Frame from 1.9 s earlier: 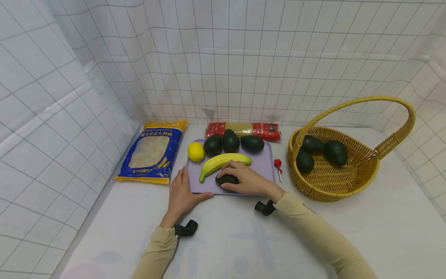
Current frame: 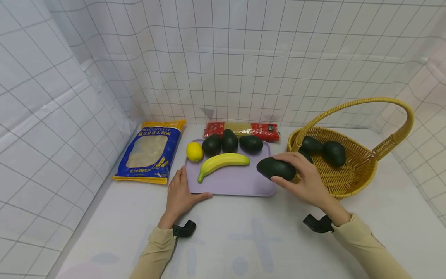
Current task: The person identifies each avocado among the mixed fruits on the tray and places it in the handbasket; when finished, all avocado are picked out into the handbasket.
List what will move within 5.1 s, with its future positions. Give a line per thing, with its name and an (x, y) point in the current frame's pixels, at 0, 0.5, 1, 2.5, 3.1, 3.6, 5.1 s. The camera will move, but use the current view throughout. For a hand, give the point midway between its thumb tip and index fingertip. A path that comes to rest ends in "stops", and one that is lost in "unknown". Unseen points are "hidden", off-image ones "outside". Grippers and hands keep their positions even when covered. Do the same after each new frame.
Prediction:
dark green avocado: (277, 169) (317, 160) (342, 155) (323, 156) stops
right hand: (267, 170) (313, 157) (338, 149) (309, 156) (309, 153) (310, 154) (318, 150)

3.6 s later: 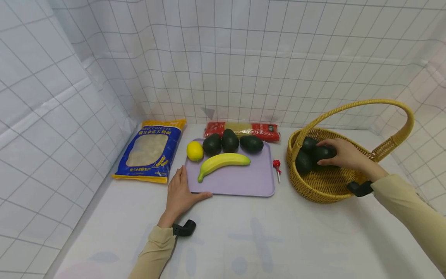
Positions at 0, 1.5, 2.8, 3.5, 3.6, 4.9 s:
right hand: (310, 155) (318, 151) (280, 173) (241, 149) (240, 145) (243, 143)

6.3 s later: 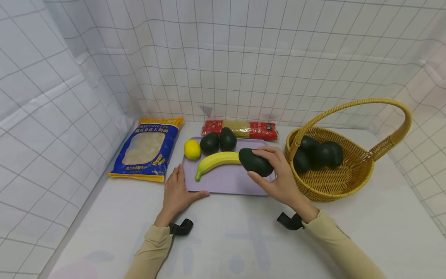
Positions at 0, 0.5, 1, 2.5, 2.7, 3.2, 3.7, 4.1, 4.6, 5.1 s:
dark green avocado: (256, 162) (267, 164) (295, 164) (324, 168) (324, 171) (339, 171) (335, 173) (335, 172) (336, 172) (341, 179)
right hand: (244, 165) (256, 169) (285, 167) (313, 166) (312, 169) (324, 169) (323, 167) (327, 162) stops

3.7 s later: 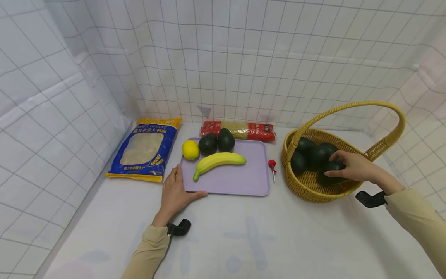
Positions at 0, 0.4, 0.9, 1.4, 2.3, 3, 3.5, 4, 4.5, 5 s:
dark green avocado: (332, 174) (332, 172) (332, 173) (338, 179) hidden (344, 180) stops
right hand: (319, 168) (324, 163) (324, 165) (325, 165) (302, 167) (258, 173) (226, 149) (216, 137) (210, 139) (212, 141)

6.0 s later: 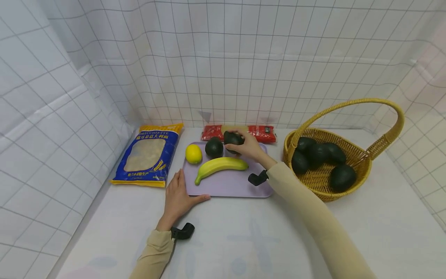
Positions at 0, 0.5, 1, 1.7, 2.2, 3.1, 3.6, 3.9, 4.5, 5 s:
dark green avocado: (233, 140) (232, 149) (239, 157) (278, 160) (317, 159) (321, 167) (319, 166) (319, 168) (317, 174) (316, 178)
right hand: (220, 140) (218, 148) (227, 157) (272, 161) (314, 161) (315, 166) (313, 160) (311, 161) (310, 164) (307, 168)

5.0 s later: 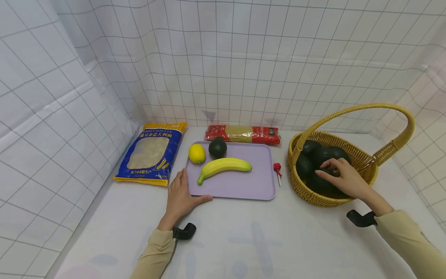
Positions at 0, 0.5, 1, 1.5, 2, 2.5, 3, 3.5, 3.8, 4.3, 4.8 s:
right hand: (312, 171) (312, 171) (314, 171) (315, 169) (312, 165) (281, 171) (246, 163) (226, 155) (221, 149) (209, 146) (204, 143)

